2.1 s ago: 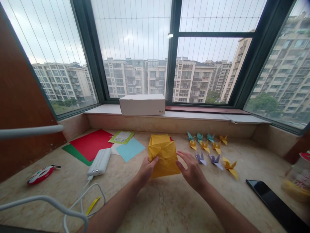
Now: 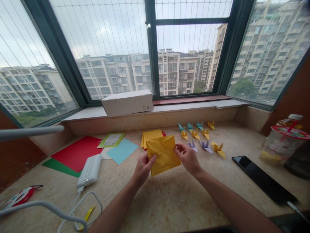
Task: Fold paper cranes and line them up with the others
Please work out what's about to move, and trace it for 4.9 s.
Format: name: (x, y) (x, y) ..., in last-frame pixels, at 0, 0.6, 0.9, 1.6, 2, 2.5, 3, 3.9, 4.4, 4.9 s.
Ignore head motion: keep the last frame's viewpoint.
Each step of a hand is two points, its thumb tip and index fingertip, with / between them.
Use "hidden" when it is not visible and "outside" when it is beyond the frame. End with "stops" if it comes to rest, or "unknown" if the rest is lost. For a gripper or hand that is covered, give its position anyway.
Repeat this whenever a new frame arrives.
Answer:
creased yellow origami paper: (163, 154) (161, 152) (164, 156) (162, 154) (163, 154) (164, 153) (163, 152) (163, 158) (162, 155) (167, 160)
left hand: (158, 157)/(159, 156) (155, 155)/(156, 153) (159, 157)/(160, 155) (155, 154)/(156, 152) (157, 156)/(158, 152) (156, 154)/(157, 150) (154, 154)/(155, 149) (153, 154)/(152, 147) (156, 157)/(154, 151) (154, 155)/(163, 166)
right hand: (174, 148)/(174, 146) (175, 149)/(174, 143) (173, 149)/(172, 146) (172, 152)/(171, 149) (172, 150)/(172, 148) (174, 149)/(174, 146) (173, 149)/(173, 146) (177, 153)/(174, 156) (171, 153)/(170, 145) (168, 162)/(165, 153)

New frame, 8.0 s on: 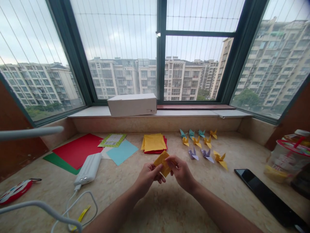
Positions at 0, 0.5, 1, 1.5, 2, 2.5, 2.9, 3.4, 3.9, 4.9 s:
creased yellow origami paper: (163, 164) (159, 155) (160, 160) (160, 157) (154, 158) (155, 154) (157, 155) (161, 153) (160, 158) (162, 155)
left hand: (164, 163)/(165, 169) (161, 161)/(161, 165) (160, 162)/(160, 155) (156, 157)/(155, 154) (151, 154)/(161, 154) (158, 161)/(162, 158) (161, 164)/(165, 160) (158, 160)/(160, 164) (156, 159)/(158, 155) (164, 166)/(163, 161)
right hand: (168, 161)/(165, 162) (164, 166)/(162, 159) (168, 164)/(164, 163) (174, 159)/(169, 155) (167, 168)/(160, 163) (170, 161)/(168, 163) (169, 160)/(168, 157) (168, 159)/(168, 161) (166, 167)/(168, 152) (170, 161)/(170, 155)

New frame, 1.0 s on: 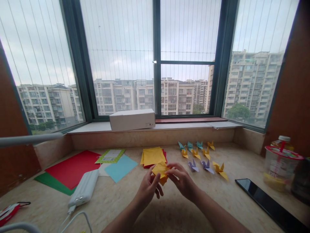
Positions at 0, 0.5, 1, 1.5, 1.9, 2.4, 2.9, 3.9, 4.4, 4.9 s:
creased yellow origami paper: (161, 172) (161, 169) (155, 169) (156, 166) (158, 166) (162, 164) (161, 169) (163, 166) (162, 166) (162, 169)
left hand: (161, 173)/(161, 167) (157, 169)/(156, 167) (152, 165)/(161, 166) (159, 172)/(163, 169) (163, 175)/(166, 172) (160, 170)/(161, 176) (157, 170)/(159, 167) (165, 177)/(164, 173) (162, 172)/(163, 173) (162, 173)/(164, 172)
right hand: (169, 175)/(165, 175) (175, 170)/(170, 166) (168, 180)/(161, 174) (171, 172)/(169, 175) (169, 171)/(168, 168) (169, 170)/(169, 173) (168, 179)/(168, 163) (171, 171)/(171, 166) (171, 171)/(167, 171) (169, 174)/(166, 175)

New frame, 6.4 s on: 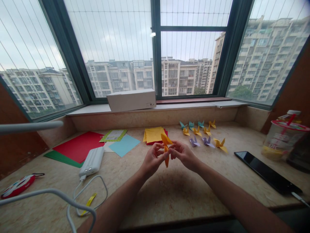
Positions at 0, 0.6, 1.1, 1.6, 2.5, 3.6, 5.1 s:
left hand: (169, 153)/(164, 149) (167, 155)/(164, 143) (165, 152)/(167, 144) (164, 155)/(168, 149) (159, 146)/(161, 138) (165, 148)/(165, 145) (172, 154)/(174, 154)
right hand: (169, 151)/(167, 145) (169, 155)/(166, 146) (165, 159)/(163, 143) (165, 158)/(165, 149) (176, 149)/(167, 143) (172, 152)/(168, 150) (176, 145)/(174, 145)

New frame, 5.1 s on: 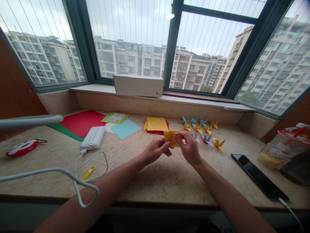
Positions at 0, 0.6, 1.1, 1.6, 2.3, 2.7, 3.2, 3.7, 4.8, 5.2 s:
creased yellow origami paper: (172, 138) (172, 143) (174, 144) (169, 143) (168, 139) (162, 135) (166, 138) (168, 140) (164, 139) (171, 142)
left hand: (173, 144)/(173, 145) (171, 145)/(168, 151) (171, 144)/(173, 142) (170, 141)/(168, 134) (172, 139)/(170, 140) (165, 135)/(165, 138) (170, 138)/(167, 141) (170, 139)/(167, 144) (166, 135)/(165, 142) (166, 137)/(166, 140)
right hand: (177, 137)/(176, 136) (174, 140)/(172, 136) (177, 139)/(175, 142) (171, 142)/(170, 138) (173, 138)/(172, 136) (168, 144)/(164, 132) (172, 139)/(171, 142) (170, 140)/(169, 138) (170, 150)/(163, 139) (173, 140)/(169, 138)

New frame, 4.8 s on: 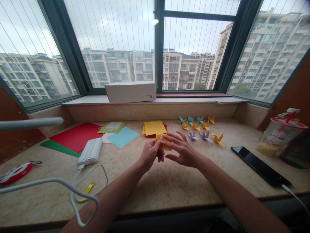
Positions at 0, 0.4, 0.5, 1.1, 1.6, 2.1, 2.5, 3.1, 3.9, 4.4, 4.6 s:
creased yellow origami paper: (162, 142) (169, 145) (169, 145) (169, 147) (166, 141) (170, 139) (171, 138) (168, 141) (166, 141) (168, 141) (168, 139)
left hand: (163, 138)/(164, 146) (164, 140)/(165, 143) (166, 142)/(166, 142) (165, 140)/(166, 142) (166, 141)/(168, 145) (171, 146)/(174, 148) (171, 145)/(172, 148) (171, 144)/(170, 151) (167, 142)/(169, 149) (171, 147)/(170, 150) (167, 142)/(167, 150)
right hand: (169, 153)/(161, 143) (172, 142)/(168, 141) (172, 142)/(168, 139) (174, 144)/(170, 142) (175, 146)/(167, 144) (173, 141)/(172, 142) (172, 140)/(173, 130) (171, 142)/(168, 139) (170, 142)/(169, 134) (173, 139)/(170, 138) (174, 139)/(170, 133)

